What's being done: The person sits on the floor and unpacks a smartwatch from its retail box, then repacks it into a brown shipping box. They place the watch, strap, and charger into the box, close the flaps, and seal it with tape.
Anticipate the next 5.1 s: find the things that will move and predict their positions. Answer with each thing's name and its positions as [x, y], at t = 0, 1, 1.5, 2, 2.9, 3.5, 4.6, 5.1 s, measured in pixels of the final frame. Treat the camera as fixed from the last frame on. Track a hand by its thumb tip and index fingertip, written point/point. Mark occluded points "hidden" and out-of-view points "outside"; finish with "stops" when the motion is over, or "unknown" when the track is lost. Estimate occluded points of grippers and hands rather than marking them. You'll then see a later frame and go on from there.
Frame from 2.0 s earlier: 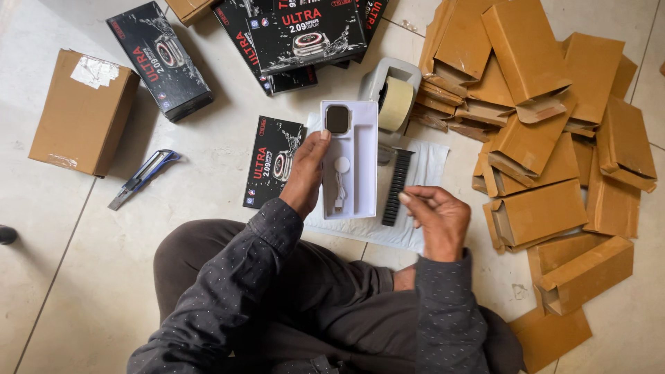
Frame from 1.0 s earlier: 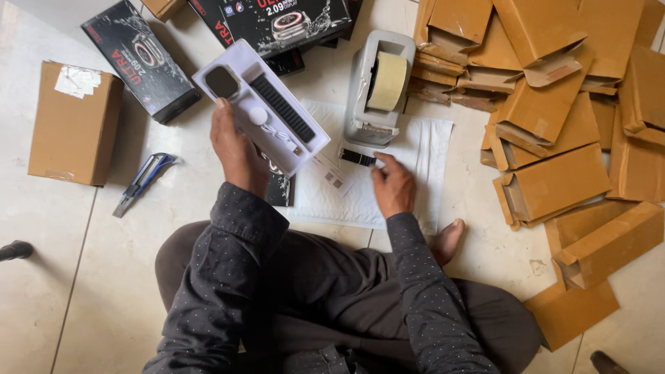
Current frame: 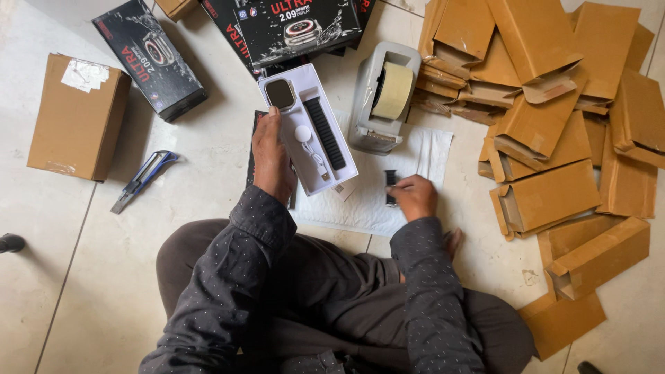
white tray with smartwatch and charger: [309, 129] [356, 168] [257, 101] [276, 111] [367, 193] [342, 151] [254, 100] [334, 157]
long black ribbed watch strap: [325, 133] [369, 174] [278, 101] [291, 111] [376, 225] [358, 164] [276, 97] [350, 168]
short black watch strap with buckle: [391, 188] [376, 174] [293, 117] [306, 130] [374, 233] [357, 183] [295, 119] [351, 186]
white leaflet with QR codes: [342, 190] [342, 190] [342, 190] [335, 184] [362, 209] [335, 171] [262, 120] [326, 182]
black ULTRA watch box lid: [257, 156] [257, 156] [257, 156] [257, 156] [257, 156] [257, 156] [286, 136] [364, 203]
left hand: [271, 110]/[287, 108] [329, 140]/[344, 144] [213, 93]/[232, 90] [230, 96]/[251, 91] [352, 159]/[362, 168] [325, 130]/[329, 130] [218, 94]/[229, 89] [311, 132]/[318, 135]
right hand: [386, 186]/[397, 185] [380, 171]/[388, 168] [363, 176]/[365, 174] [342, 192]/[351, 187] [373, 184]/[384, 170] [406, 160]/[407, 166] [262, 171]/[289, 141] [380, 183]/[362, 178]

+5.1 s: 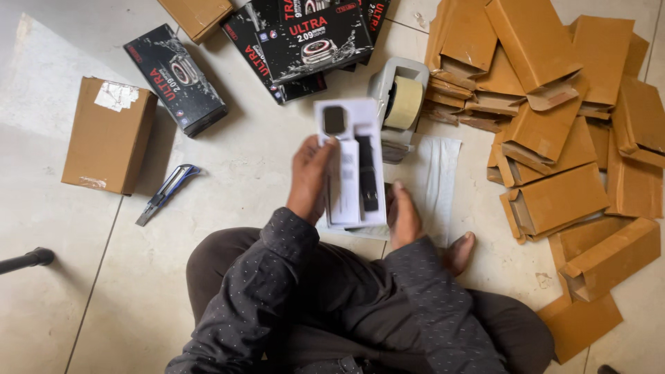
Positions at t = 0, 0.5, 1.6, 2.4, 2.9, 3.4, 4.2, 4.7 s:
white tray with smartwatch and charger: [351, 163] [421, 202] [434, 182] [461, 172] [461, 173] [435, 194] [428, 195] hidden
long black ribbed watch strap: [367, 172] [420, 223] [423, 198] [448, 188] [448, 189] [428, 200] hidden hidden
short black watch strap with buckle: [369, 189] [406, 233] [406, 200] [430, 188] [431, 189] [406, 206] hidden hidden
white leaflet with QR codes: [348, 181] [410, 212] [423, 183] [454, 171] [453, 172] [437, 193] hidden hidden
black ULTRA watch box lid: [382, 203] [381, 188] [387, 154] [370, 192] [353, 162] [466, 173] [500, 212] [426, 206]
left hand: [330, 140]/[336, 144] [362, 155]/[344, 156] [322, 172]/[346, 95] [329, 207]/[330, 132] [328, 144]/[315, 122] [440, 116]/[396, 112] [418, 228]/[457, 138] [367, 212]/[414, 163]
right hand: [395, 188]/[378, 185] [442, 214]/[431, 204] [429, 204]/[431, 192] [452, 198]/[457, 190] [451, 196]/[454, 189] [424, 210]/[424, 198] [427, 206]/[423, 181] [437, 194]/[442, 182]

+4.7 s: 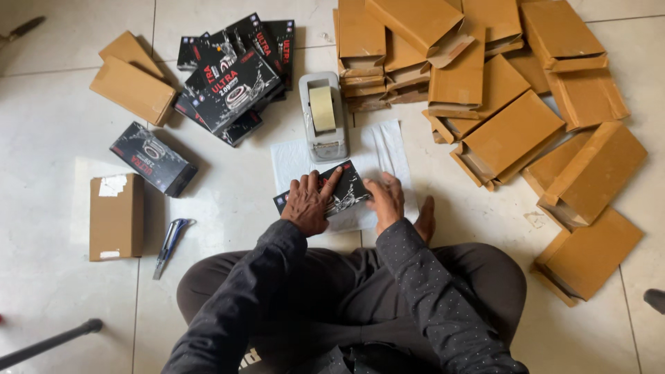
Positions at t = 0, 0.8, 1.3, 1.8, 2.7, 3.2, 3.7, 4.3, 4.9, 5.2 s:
black ULTRA watch box lid: [322, 195] [327, 191] [294, 197] [294, 197] [294, 197] [294, 197] [315, 190] [332, 184] [337, 170] [381, 123]
flat brown shipping box: [511, 135] [511, 135] [508, 136] [524, 130] [300, 245] [318, 237] [310, 223] [272, 213] [270, 207] [298, 181]
left hand: [319, 223]/[337, 168] [331, 222]/[337, 191] [311, 236]/[311, 223] [315, 237]/[316, 223] [303, 238]/[289, 216] [304, 207]/[298, 214] [275, 176]/[286, 191] [244, 172]/[254, 190] [237, 169]/[250, 185] [288, 160]/[290, 176]
right hand: [369, 186]/[381, 175] [347, 198]/[350, 195] [448, 149]/[461, 136] [507, 157]/[525, 155] [329, 199]/[351, 152] [357, 188]/[352, 188] [359, 164]/[338, 171] [331, 211]/[335, 162] [348, 175]/[351, 159] [357, 153]/[361, 136]

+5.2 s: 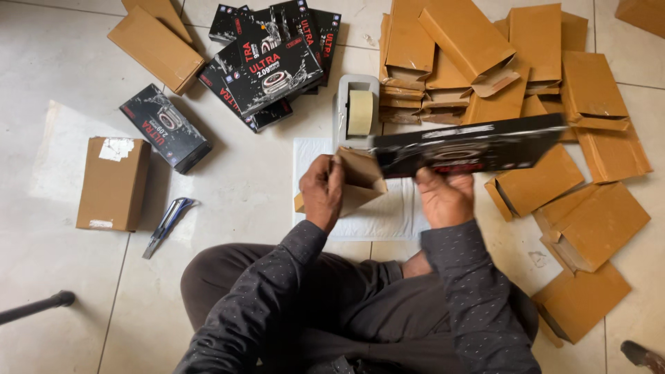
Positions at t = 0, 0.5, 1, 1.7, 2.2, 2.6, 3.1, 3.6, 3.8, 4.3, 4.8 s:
black ULTRA watch box lid: [465, 148] [403, 156] [364, 157] [363, 174] hidden hidden hidden hidden hidden hidden hidden
flat brown shipping box: [348, 185] [346, 192] [355, 213] [357, 218] stops
left hand: [335, 159]/[333, 175] [344, 154]/[344, 174] [325, 150]/[337, 175] [348, 173]/[338, 161] [350, 169]/[348, 173] [350, 165]/[345, 173] [348, 168]/[351, 178] [363, 183]/[354, 178] [361, 184]/[353, 176] [354, 179]/[350, 177] [351, 178]/[350, 174]
right hand: [423, 170]/[432, 154] [385, 189]/[390, 176] [362, 186]/[411, 136] [359, 182]/[379, 169] [361, 186]/[383, 177] [392, 174]/[390, 169] [383, 181]/[376, 180] [384, 166]/[386, 167] [371, 150]/[379, 162] [364, 144]/[375, 153] [367, 140]/[374, 149]

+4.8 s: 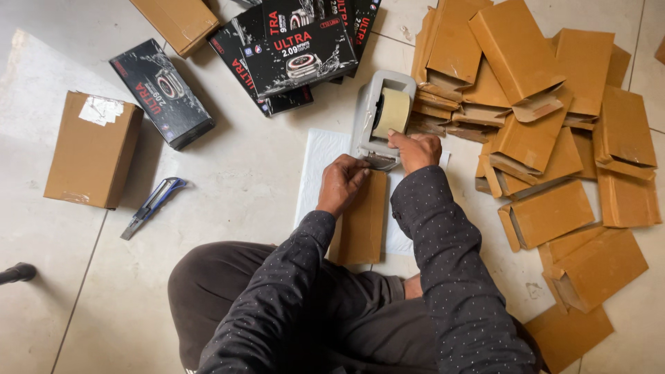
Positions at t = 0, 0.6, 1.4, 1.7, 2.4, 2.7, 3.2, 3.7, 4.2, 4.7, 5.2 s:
flat brown shipping box: [363, 216] [358, 215] [358, 216] [359, 214] [373, 224] [382, 213] [383, 219] [373, 220] [368, 216] [391, 218] [384, 219]
left hand: [365, 171]/[363, 166] [361, 170]/[359, 167] [368, 180]/[361, 164] [367, 177]/[360, 165] [379, 203]/[377, 191] [383, 228]/[384, 209] [381, 246]/[392, 216] [358, 240]/[389, 216] [349, 212]/[339, 170] [311, 179]/[352, 175] [330, 183]/[347, 179]
right hand: [390, 131]/[394, 142] [381, 166]/[380, 178] [383, 167]/[381, 179] [378, 174]/[379, 182] [418, 209]/[413, 210] [413, 237]/[409, 246] [396, 235]/[399, 245] [373, 242]/[392, 232] [406, 218]/[414, 206] [429, 208]/[431, 208] [420, 209]/[428, 211]

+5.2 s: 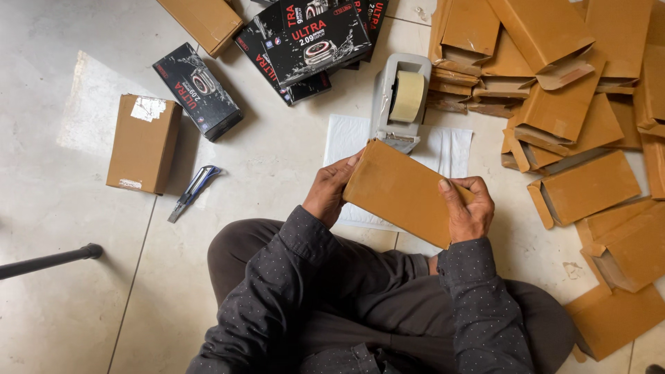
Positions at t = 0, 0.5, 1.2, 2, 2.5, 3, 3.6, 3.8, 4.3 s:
flat brown shipping box: [407, 194] [411, 197] [410, 199] [416, 193] [413, 170] [396, 185] [390, 185] [395, 182] [395, 182]
left hand: [353, 160]/[369, 158] [354, 164]/[374, 173] [378, 171]/[363, 173] [386, 182]/[366, 153] [370, 174]/[361, 151] [361, 176]/[335, 158] [366, 171]/[366, 152] [372, 170]/[368, 152] [372, 170]/[365, 150]
right hand: [443, 182]/[451, 185] [444, 184]/[455, 186] [437, 182]/[452, 186] [450, 176]/[455, 183] [456, 181]/[455, 188] [434, 174]/[446, 174] [390, 186]/[416, 160] [374, 197]/[391, 166] [406, 200]/[439, 190]

